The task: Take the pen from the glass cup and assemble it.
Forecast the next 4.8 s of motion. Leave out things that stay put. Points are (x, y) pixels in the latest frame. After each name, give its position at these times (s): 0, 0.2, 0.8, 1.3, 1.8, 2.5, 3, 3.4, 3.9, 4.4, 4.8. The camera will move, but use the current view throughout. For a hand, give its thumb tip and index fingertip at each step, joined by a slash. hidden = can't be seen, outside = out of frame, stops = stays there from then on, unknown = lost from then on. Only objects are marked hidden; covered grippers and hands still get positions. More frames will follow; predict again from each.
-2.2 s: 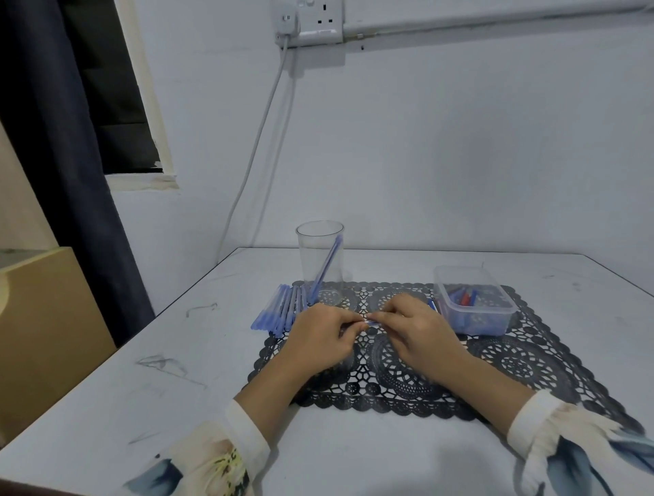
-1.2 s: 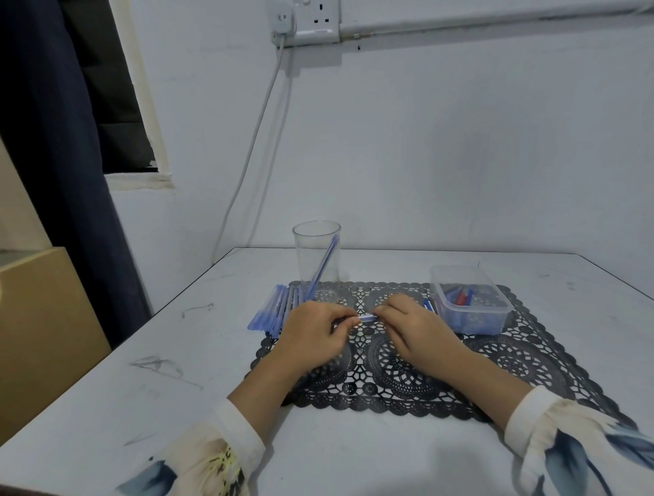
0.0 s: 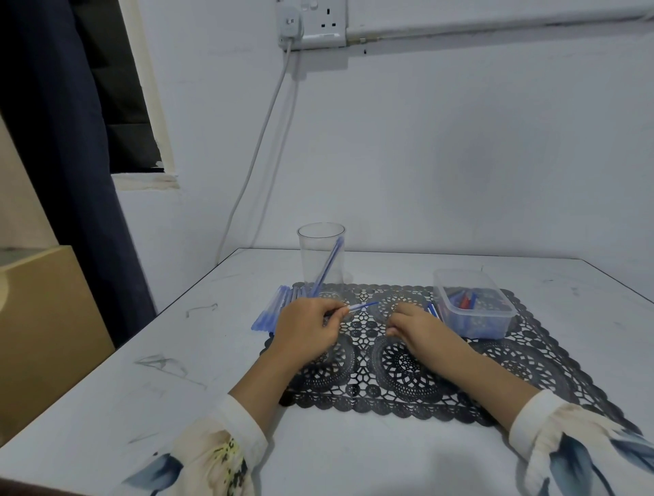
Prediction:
clear blue pen barrel: (347, 309) (349, 309) (351, 314) (356, 317) (355, 321) stops
thin blue ink refill: (368, 304) (369, 304) (372, 311) (379, 315) (385, 318) (434, 332) (437, 342) (436, 333) stops
left hand: (345, 307)/(349, 300) (345, 307)/(349, 300) (350, 311)/(352, 307) (358, 314)/(358, 310) (358, 316)/(359, 310) (357, 316)/(357, 309) (356, 317)/(358, 311) stops
right hand: (384, 328)/(390, 329) (387, 333)/(380, 329) (391, 315)/(384, 302) (381, 328)/(367, 313) (398, 324)/(394, 315) (434, 320)/(426, 319) (431, 318)/(415, 314) (425, 310)/(418, 312) (469, 284)/(464, 288) (459, 300)/(470, 293) (459, 299)/(472, 292)

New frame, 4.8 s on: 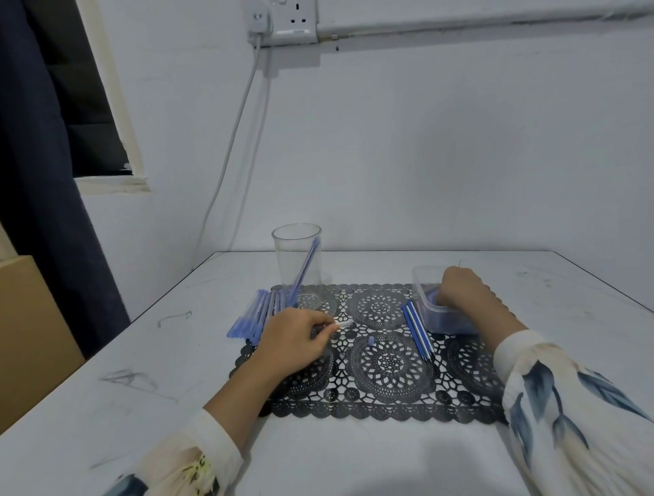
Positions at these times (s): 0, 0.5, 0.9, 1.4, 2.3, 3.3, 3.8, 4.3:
clear blue pen barrel: (338, 324) (338, 324) (336, 321) (331, 317) (328, 312) (333, 317) (337, 321) (338, 325)
thin blue ink refill: hidden (437, 253) (426, 245) (355, 293) (355, 306) (366, 311) (354, 318) (349, 324)
left hand: (339, 321)/(340, 315) (337, 320)/(338, 314) (334, 318)/(336, 312) (331, 315)/(332, 311) (324, 310)/(328, 304) (333, 314)/(336, 306) (338, 316)/(341, 311) (341, 321)/(344, 316)
right hand: (437, 296)/(449, 289) (443, 271)/(431, 269) (420, 247)/(414, 239) (381, 314)/(355, 290) (386, 324)/(359, 303) (361, 324)/(377, 300) (367, 323)/(354, 311) (361, 321)/(342, 308)

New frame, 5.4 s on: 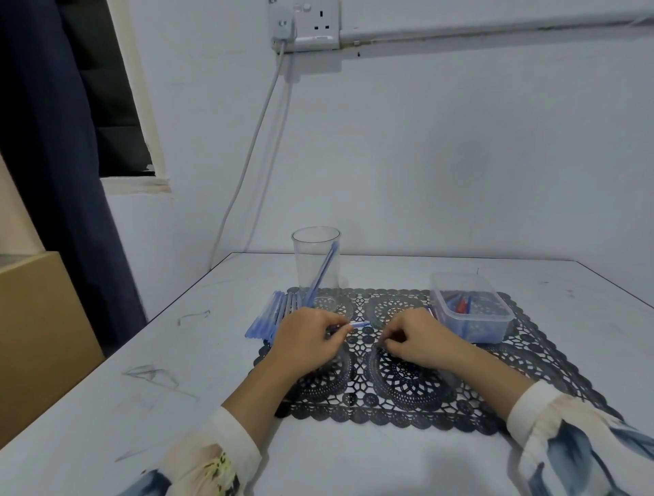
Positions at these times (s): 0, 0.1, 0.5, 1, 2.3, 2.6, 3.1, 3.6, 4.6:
small blue pen tip: (382, 342) (383, 343) (378, 329) (371, 325) hidden hidden hidden hidden hidden
right hand: (384, 339)/(374, 343) (388, 343)/(376, 346) (385, 333)/(373, 329) (373, 331)/(366, 317) (371, 315)/(374, 333) (369, 318)/(364, 319) (371, 317)/(380, 339) (370, 315)/(381, 335) (365, 319)/(378, 339)

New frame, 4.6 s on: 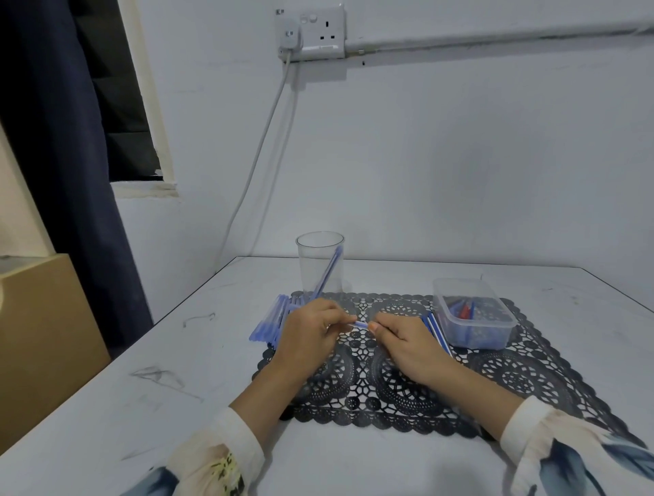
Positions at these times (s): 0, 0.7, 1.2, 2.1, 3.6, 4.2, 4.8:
clear blue pen barrel: (358, 324) (336, 305) (280, 292) (271, 311) hidden hidden hidden
left hand: (348, 327)/(355, 317) (336, 309)/(337, 298) (278, 299)/(282, 306) (288, 315)/(295, 304) (281, 308)/(285, 300) (284, 314)/(284, 307) (282, 315)/(281, 323)
right hand: (368, 323)/(380, 344) (357, 343)/(360, 317) (350, 355)/(356, 324) stops

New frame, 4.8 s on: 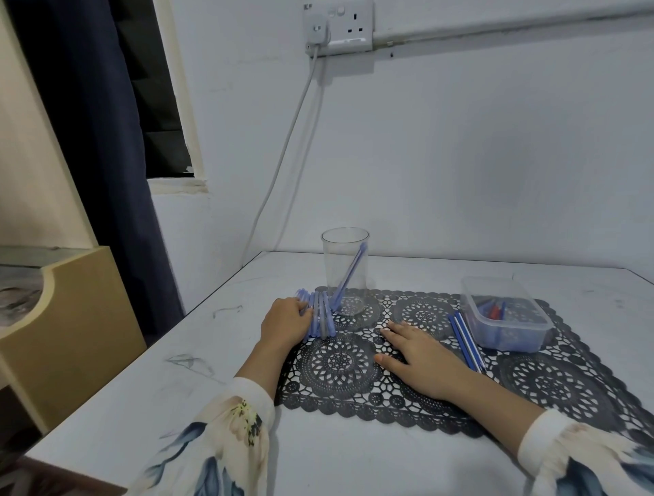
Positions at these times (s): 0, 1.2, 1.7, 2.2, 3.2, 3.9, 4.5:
blue ballpoint pen: (349, 273) (349, 273) (349, 273) (356, 250) (353, 269) (381, 325) (385, 325)
left hand: (306, 309)/(305, 317) (342, 225)/(349, 224) (352, 252)/(357, 260) (357, 233)/(352, 240) (364, 267)/(361, 258) (373, 329)/(379, 316) (386, 329)/(386, 316)
right hand: (374, 353)/(378, 322) (374, 354)/(378, 322) (375, 354)/(379, 321) (375, 354)/(379, 322) (377, 351)/(380, 326) (393, 337)/(392, 316) (403, 330)/(404, 321)

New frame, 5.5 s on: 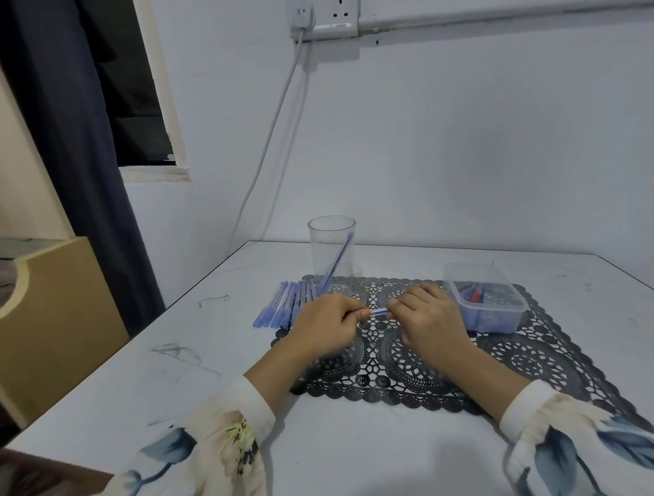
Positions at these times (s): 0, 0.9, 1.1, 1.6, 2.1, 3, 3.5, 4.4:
left hand: (366, 305)/(370, 314) (362, 303)/(367, 300) (364, 305)/(367, 308) (369, 310)/(367, 320) (369, 317)/(360, 316) (362, 312)/(346, 333) (358, 307)/(346, 322) (361, 307)/(359, 313)
right hand: (393, 306)/(392, 309) (391, 316)/(377, 300) (394, 318)/(376, 295) (400, 311)/(378, 294) (386, 313)/(377, 307) (392, 308)/(376, 299) (392, 312)/(383, 307) (395, 315)/(378, 303)

